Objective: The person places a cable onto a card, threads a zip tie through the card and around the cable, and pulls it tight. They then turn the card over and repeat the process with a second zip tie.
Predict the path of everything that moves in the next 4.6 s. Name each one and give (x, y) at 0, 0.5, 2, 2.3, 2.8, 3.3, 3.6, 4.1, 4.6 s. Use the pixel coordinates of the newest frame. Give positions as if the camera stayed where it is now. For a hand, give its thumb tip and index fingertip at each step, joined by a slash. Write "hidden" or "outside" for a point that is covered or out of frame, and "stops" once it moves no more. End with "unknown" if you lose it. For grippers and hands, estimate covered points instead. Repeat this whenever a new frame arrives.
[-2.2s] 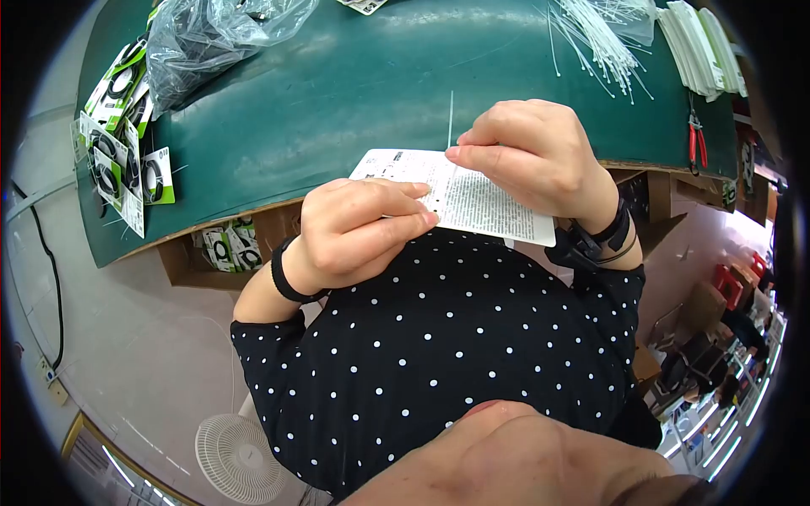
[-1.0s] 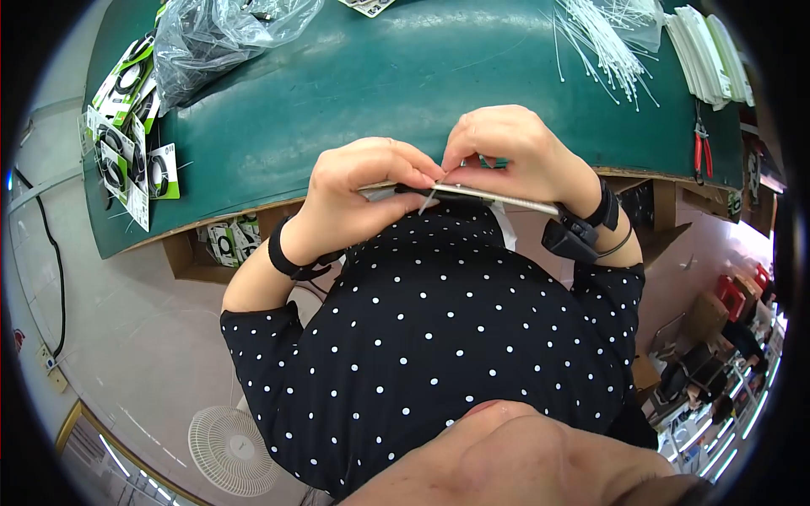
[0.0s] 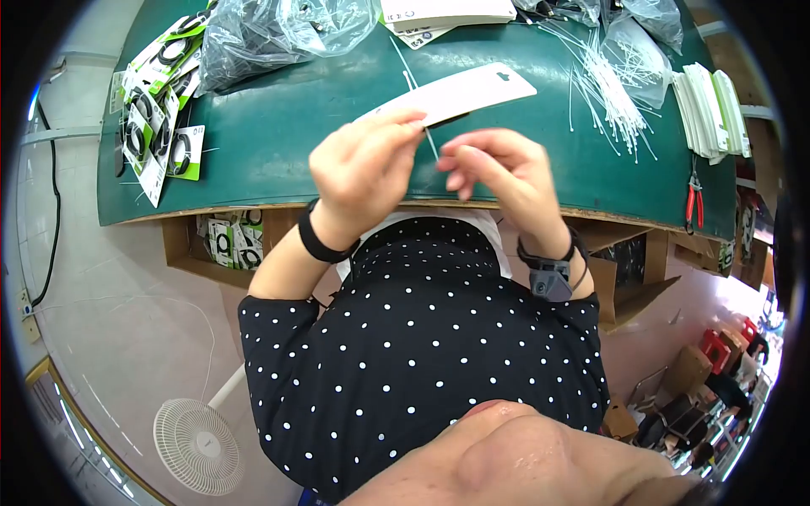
green and white packaging card: (440, 101) (428, 114) (445, 153) (447, 163) (451, 164) (455, 157) (454, 153) (452, 152) (450, 178)
coiled black USB cable: hidden hidden hidden hidden hidden hidden hidden (437, 164) (450, 189)
white zip tie: (430, 142) (419, 168) (419, 211) (413, 214) (415, 210) (418, 206) (417, 200) (447, 146) (436, 142)
left hand: (409, 137)/(412, 126) (400, 151)/(404, 148) (408, 187)/(413, 182) (409, 194)/(411, 191) (413, 193)/(411, 192) (416, 186)/(413, 184) (413, 181)/(412, 174) (429, 145)/(423, 132) (430, 161)/(437, 157)
right hand: (468, 147)/(452, 146) (426, 194)/(427, 198) (427, 235)/(427, 231) (424, 231)/(426, 226) unknown

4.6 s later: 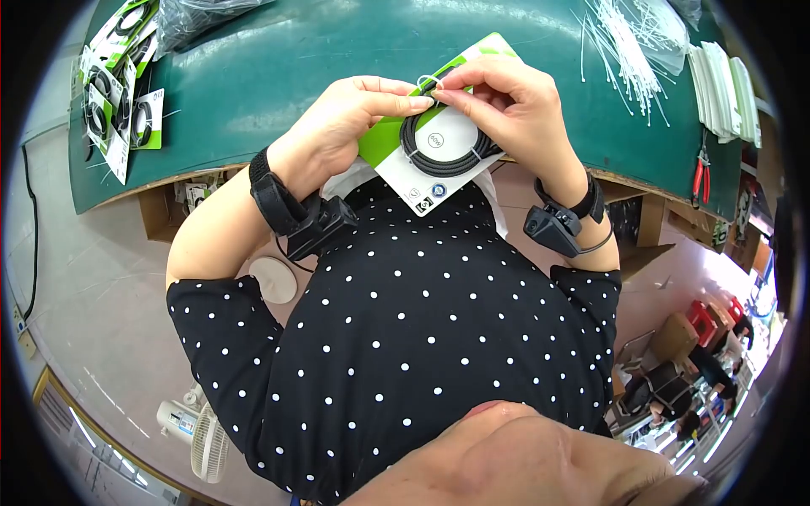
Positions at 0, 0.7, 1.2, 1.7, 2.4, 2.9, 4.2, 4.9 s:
green and white packaging card: (445, 124) (444, 128) (440, 127) (436, 131) (451, 108) (471, 100) (441, 39) (441, 38)
coiled black USB cable: (445, 137) (441, 139) (436, 138) (431, 139) (436, 129) (440, 125) (426, 53) (442, 53)
white zip tie: (429, 80) (423, 90) (414, 89) (415, 97) (402, 84) (410, 84) (385, 31) (402, 36)
left hand: (421, 102)/(429, 98) (419, 102)/(426, 98) (415, 101)/(420, 95) (414, 104)/(415, 97) (403, 95)/(400, 82) (395, 86)/(399, 70) (385, 45)/(386, 32) (407, 41)/(409, 22)
right hand: (448, 95)/(448, 84) (443, 105)/(442, 98) (437, 105)/(438, 97) (435, 111)/(434, 103) (546, 62)/(549, 41) (463, 114)/(459, 78) (466, 58)/(468, 23) (456, 27)/(455, 8)

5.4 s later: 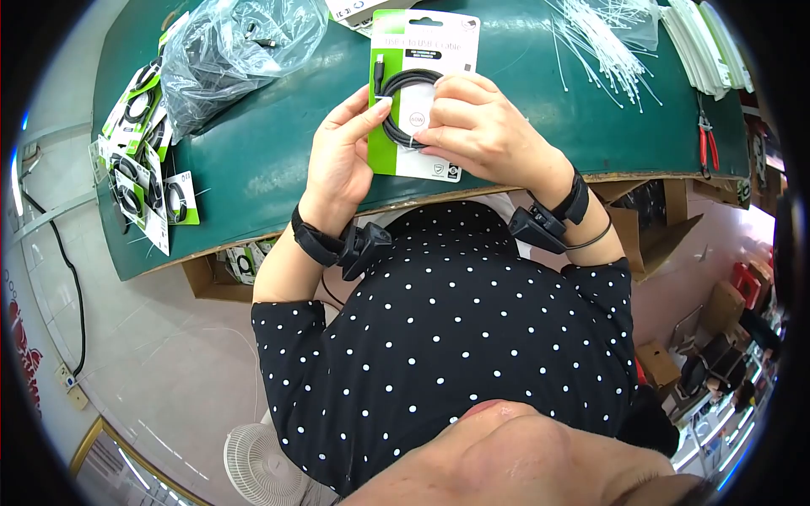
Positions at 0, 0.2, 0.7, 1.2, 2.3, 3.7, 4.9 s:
green and white packaging card: (420, 97) (413, 96) (389, 74) (398, 81) (458, 242) (404, 101) (382, 83)
coiled black USB cable: (418, 109) (414, 106) (401, 97) (414, 107) hidden (418, 129) (399, 105)
white zip tie: (382, 99) (380, 100) (361, 106) (375, 117) (425, 219) (379, 136) (360, 121)
white zip tie: hidden hidden hidden hidden (533, 51) hidden (410, 134)
left hand: (383, 105)/(384, 83) (385, 107)/(387, 89) (405, 129)/(391, 100) (409, 139)/(398, 114) (428, 211)/(428, 196) (411, 156)/(405, 130) (394, 139)/(385, 116)
right hand: (434, 151)/(425, 136) (437, 145)/(428, 130) (441, 110)/(448, 83) (438, 119)/(434, 94) (548, 62)/(545, 54) (461, 158)/(452, 145) (488, 107)/(481, 95)

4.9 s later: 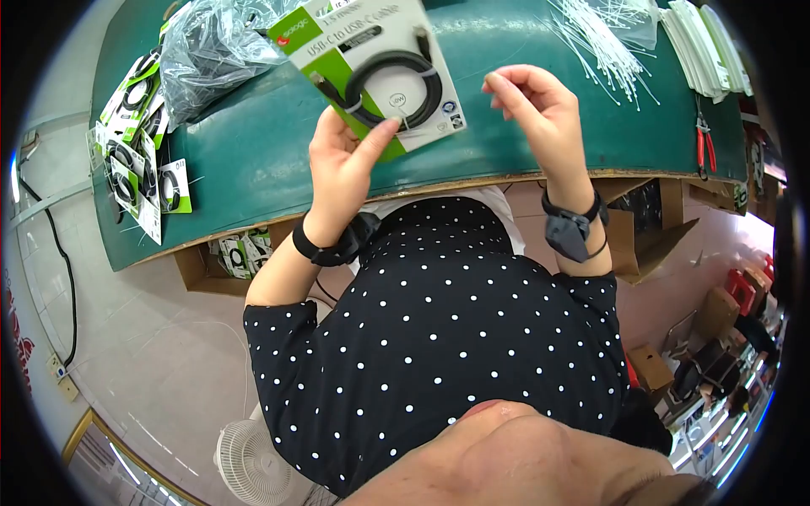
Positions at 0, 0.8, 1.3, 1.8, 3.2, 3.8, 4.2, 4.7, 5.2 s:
green and white packaging card: (377, 70) (454, 192) (364, 81) (391, 111) (391, 109) (394, 112) (388, 113) (390, 113) (395, 115)
coiled black USB cable: (394, 91) (388, 107) (385, 117) (399, 115) stops
white zip tie: (354, 106) (382, 143) (374, 132) (367, 122) stops
white zip tie: (404, 120) (411, 146) (416, 162) (424, 131) stops
left hand: (388, 124)/(380, 102) (390, 171)/(384, 159) (378, 149)/(362, 128) (394, 137)/(397, 130) (401, 132)/(402, 125) (403, 134)/(414, 128) stops
right hand: (483, 95)/(477, 84) (473, 205)/(436, 172) (449, 200)/(440, 187) (436, 153)/(434, 145) (435, 144)/(434, 137) (440, 140)/(441, 133) (436, 143)/(436, 136) stops

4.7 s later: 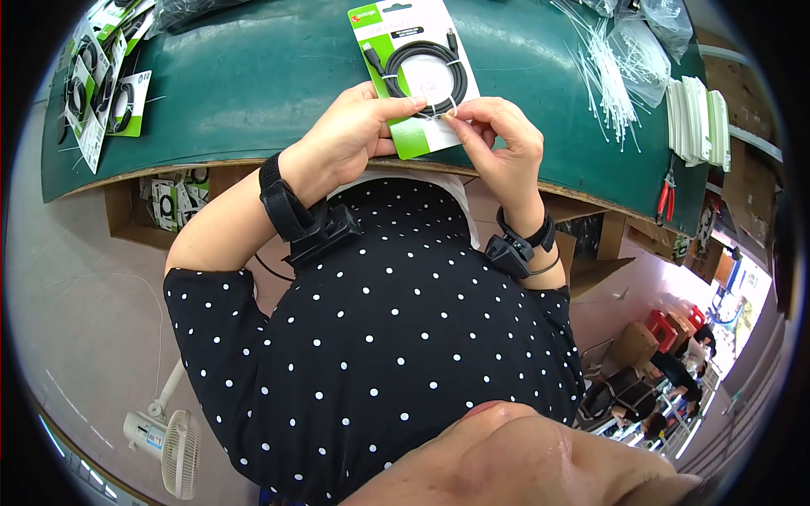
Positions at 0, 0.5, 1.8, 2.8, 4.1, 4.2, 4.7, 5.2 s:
green and white packaging card: (415, 75) (420, 79) (424, 74) (452, 61) (437, 70) (437, 72) (439, 73) (486, 63)
coiled black USB cable: (425, 78) (428, 81) (432, 79) (446, 85) (440, 80) (441, 82) (441, 84) (467, 88)
white zip tie: (389, 77) (392, 75) (396, 72) (409, 79) (403, 68) (403, 70) (406, 70) (433, 86)
white zip tie: (449, 101) (454, 105) (458, 105) (465, 128) (473, 121) (474, 122) (472, 123) (477, 128)
left hand: (422, 101)/(421, 95) (426, 99)/(426, 98) (431, 99)/(429, 94) (433, 110)/(418, 74) (435, 101)/(421, 76) (434, 103)/(421, 81) (435, 105)/(424, 83) (434, 107)/(433, 65)
right hand: (455, 119)/(458, 113) (458, 123)/(460, 117) (458, 123)/(462, 119) (477, 159)/(470, 149) (474, 142)/(470, 130) (474, 139)/(470, 128) (474, 139)/(466, 123) (483, 140)/(466, 130)

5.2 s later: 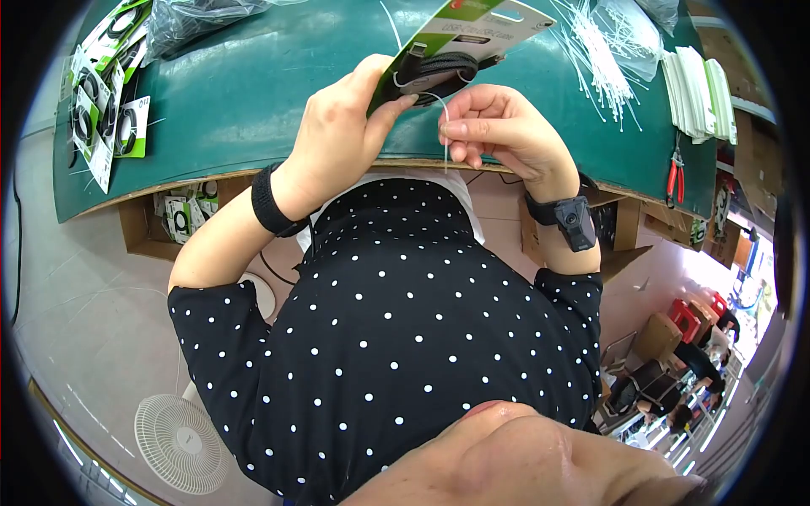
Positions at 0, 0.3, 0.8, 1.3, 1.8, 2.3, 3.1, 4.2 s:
green and white packaging card: (448, 51) (409, 67) (406, 69) (403, 68) (405, 68) (411, 64) (412, 63) (391, 64)
coiled black USB cable: (433, 78) (413, 73) (412, 74) (407, 72) (412, 72) (409, 72) (402, 62) (396, 79)
white zip tie: (399, 81) (375, 65) (373, 67) (368, 66) (373, 67) (369, 69) (365, 64) (355, 77)
white zip tie: (445, 116) (442, 90) (428, 98) (419, 104) (425, 108) (414, 108) (396, 103) (398, 117)
left hand: (402, 101)/(395, 61) (405, 93)/(400, 75) (402, 93)/(403, 83) (402, 92)/(399, 81) (404, 97)/(398, 78) (400, 95)/(403, 80) (391, 86)/(406, 78) (389, 106)/(382, 80)
right hand: (452, 127)/(436, 120) (443, 110)/(444, 97) (435, 111)/(439, 100) (430, 117)/(430, 109) (431, 120)/(431, 113) (463, 101)/(466, 79) (445, 126)/(444, 110) (471, 96)/(475, 80)

